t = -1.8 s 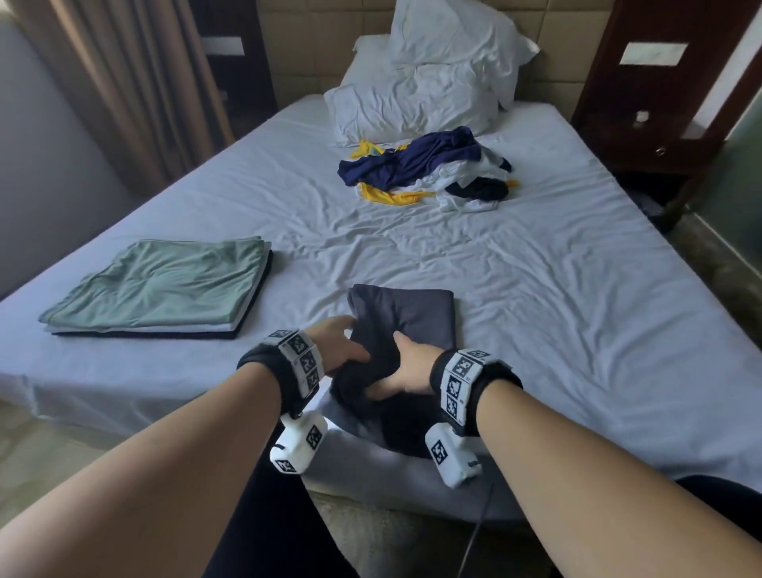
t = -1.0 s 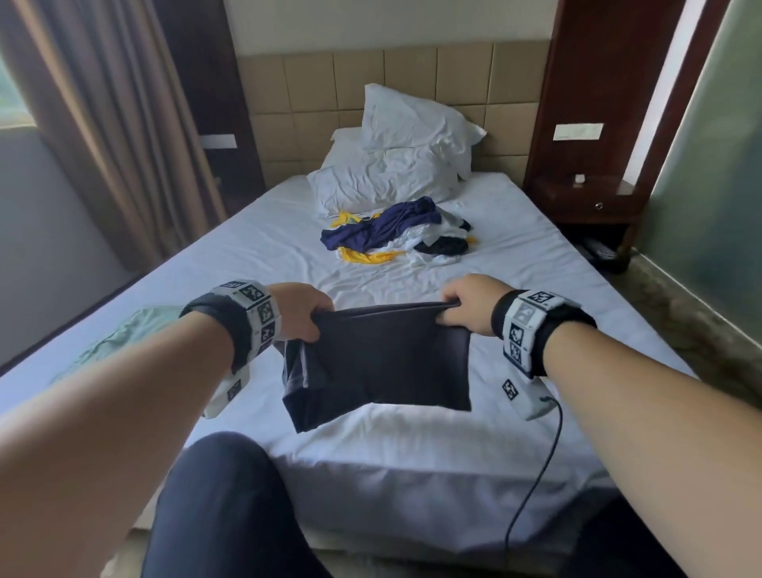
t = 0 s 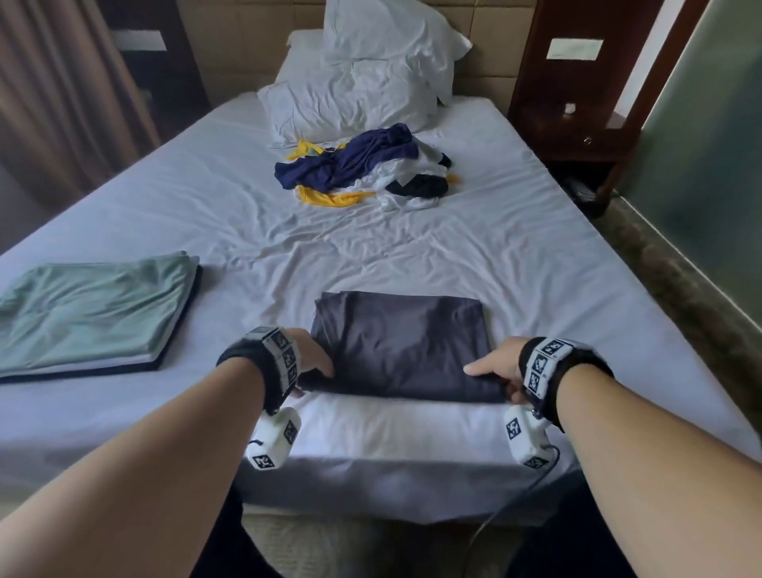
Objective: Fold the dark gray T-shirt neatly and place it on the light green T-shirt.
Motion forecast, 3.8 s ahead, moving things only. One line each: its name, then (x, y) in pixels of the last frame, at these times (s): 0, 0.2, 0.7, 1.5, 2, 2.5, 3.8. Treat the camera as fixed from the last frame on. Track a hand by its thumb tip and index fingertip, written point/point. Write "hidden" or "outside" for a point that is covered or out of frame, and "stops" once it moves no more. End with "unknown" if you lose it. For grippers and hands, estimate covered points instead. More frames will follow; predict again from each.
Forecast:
dark gray T-shirt: (402, 346) (400, 345) (401, 347) (399, 347) (399, 346) (394, 348) (387, 335)
left hand: (329, 375)/(316, 370) (300, 362)/(296, 366) (318, 385)/(316, 377) (278, 391)/(294, 384) (281, 380)/(292, 380) (317, 305)/(312, 318) (308, 327)/(301, 321)
right hand: (464, 373)/(489, 375) (469, 372)/(493, 371) (480, 384)/(496, 398) (473, 386)/(488, 401) (473, 386)/(488, 400) (472, 388)/(487, 402) (469, 354)/(475, 362)

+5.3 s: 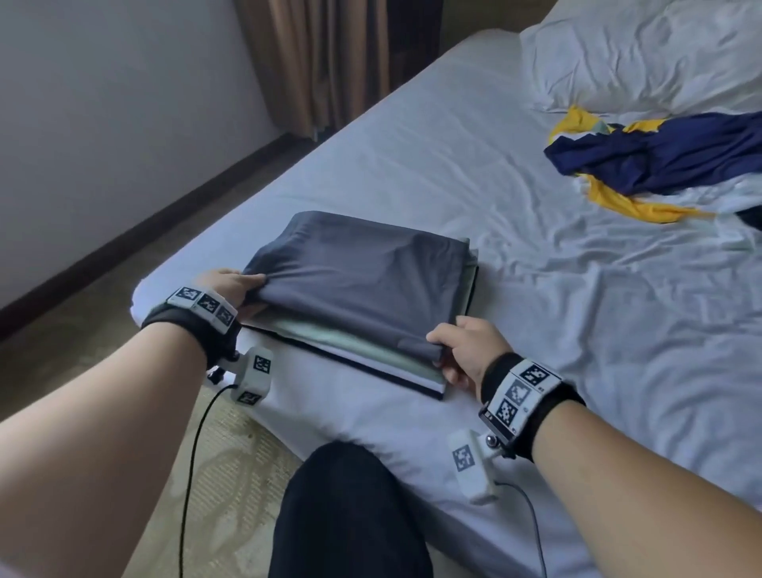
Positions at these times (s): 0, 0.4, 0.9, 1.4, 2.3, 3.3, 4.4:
dark gray T-shirt: (361, 281) (367, 286) (369, 291) (368, 291) (370, 292) (363, 289) (327, 286)
left hand: (268, 278)/(257, 279) (337, 281)/(323, 247) (358, 313)/(340, 274) (361, 318)/(340, 275) (360, 320)/(340, 276) (361, 318)/(341, 275) (628, 335)/(612, 264)
right hand: (430, 337)/(448, 341) (450, 301)/(466, 312) (470, 271)/(457, 266) (455, 244)/(460, 249) (432, 243)/(441, 238) (371, 310)/(375, 260) (680, 414)/(688, 354)

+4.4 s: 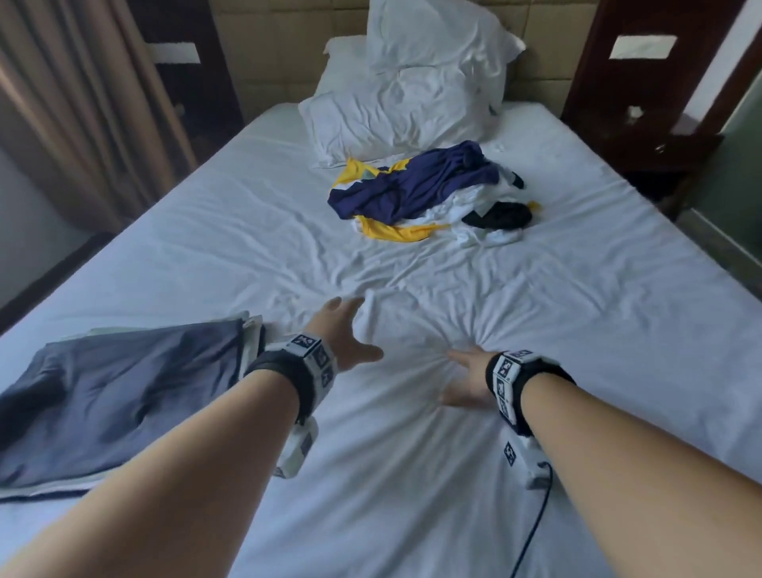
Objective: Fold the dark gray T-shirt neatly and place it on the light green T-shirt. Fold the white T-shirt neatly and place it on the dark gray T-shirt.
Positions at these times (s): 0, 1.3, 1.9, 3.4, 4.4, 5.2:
white T-shirt: (476, 203) (476, 203) (474, 206) (470, 268) (497, 398) (568, 81)
navy blue T-shirt: (414, 185) (414, 185) (414, 185) (428, 205) (456, 285) hidden
yellow T-shirt: (391, 231) (391, 231) (391, 231) (445, 242) hidden hidden
black garment: (500, 216) (500, 216) (500, 216) (507, 259) outside outside
left hand: (381, 352)/(360, 296) (436, 368)/(420, 309) (434, 368)/(420, 310) (442, 374)/(423, 305) (439, 395)/(440, 394) outside
right hand: (439, 400)/(443, 345) (460, 297)/(472, 245) (456, 294)/(467, 267) (481, 335)/(484, 332) (507, 412)/(550, 428) (586, 44)/(588, 49)

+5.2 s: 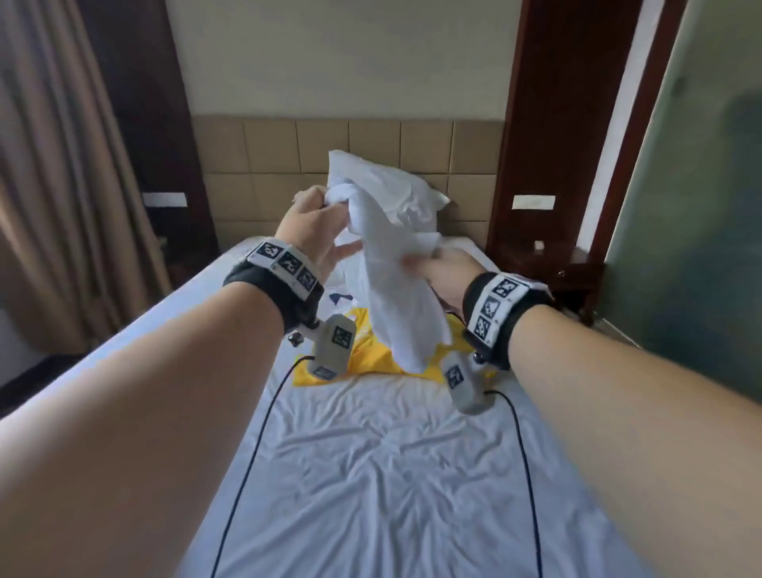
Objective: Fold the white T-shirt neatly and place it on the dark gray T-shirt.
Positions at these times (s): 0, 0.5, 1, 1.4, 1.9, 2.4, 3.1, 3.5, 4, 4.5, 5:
white T-shirt: (393, 286) (380, 398) (407, 347) (437, 472) (486, 479) (451, 429) (585, 459) (546, 453) (520, 465) (501, 460) (495, 468)
left hand: (348, 226)/(344, 210) (401, 260)/(388, 262) (336, 191)/(336, 219) (429, 204)/(426, 208) (491, 215)/(454, 230) (477, 164)/(472, 215) (490, 281)/(461, 229) (427, 245)/(439, 237) (381, 283)/(428, 268) (407, 266)/(416, 247) (337, 298)/(318, 282)
right hand: (402, 266)/(402, 269) (414, 334)/(414, 304) (569, 210)/(560, 200) (588, 127)/(577, 157) (472, 204)/(491, 151) (560, 176)/(539, 175) outside outside/(749, 150) (685, 303)/(656, 257) (658, 297)/(639, 286) (748, 231)/(746, 254)

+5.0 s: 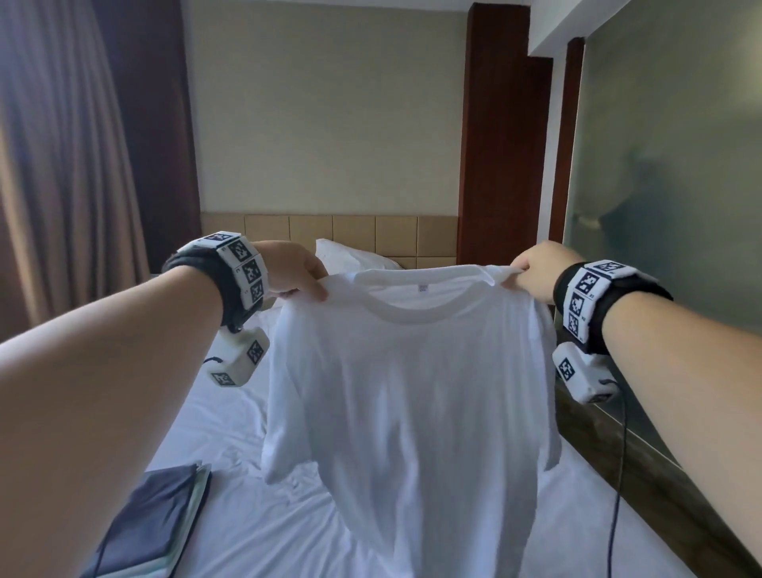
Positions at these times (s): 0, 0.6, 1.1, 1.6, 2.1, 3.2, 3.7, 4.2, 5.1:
white T-shirt: (419, 417) (417, 315) (420, 418) (410, 481) (402, 489) (412, 517) (410, 553) (412, 571) (402, 512)
left hand: (331, 308)/(322, 304) (306, 62)/(304, 60) (333, 281)/(336, 275) (345, 381)/(349, 376) (362, 413)/(343, 393) (339, 439)/(330, 445) unknown
right hand: (513, 280)/(516, 291) (596, 84)/(576, 67) (501, 276)/(489, 270) (466, 379)/(461, 379) (436, 399)/(438, 403) (512, 453)/(525, 462) (540, 577)/(546, 574) outside/(574, 573) (433, 442)/(432, 447)

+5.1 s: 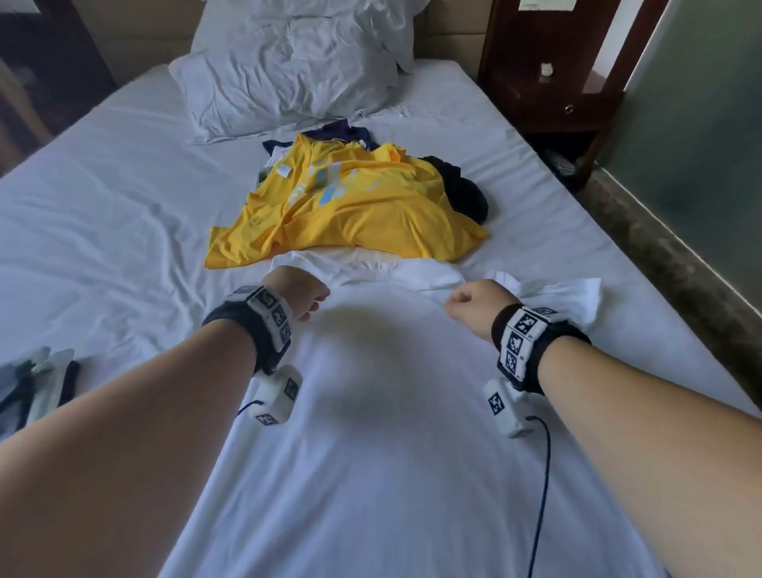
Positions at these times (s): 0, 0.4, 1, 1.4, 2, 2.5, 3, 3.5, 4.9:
white T-shirt: (393, 411) (395, 383) (423, 392) (442, 388) (450, 388) (427, 406) (357, 399) (328, 404) (314, 409)
left hand: (325, 289)/(327, 293) (331, 278)/(345, 243) (483, 303)/(477, 282) (538, 339)/(504, 292) (521, 300)/(497, 272) (461, 302)/(468, 296) (228, 290)/(227, 299) (257, 300)/(251, 305) (203, 277)/(197, 300)
right hand: (449, 308)/(447, 312) (452, 264)/(454, 234) (594, 296)/(617, 316) (597, 267)/(593, 274) (580, 244)/(587, 258) (498, 344)/(504, 312) (384, 308)/(398, 292) (291, 303)/(305, 286) (235, 310)/(253, 277)

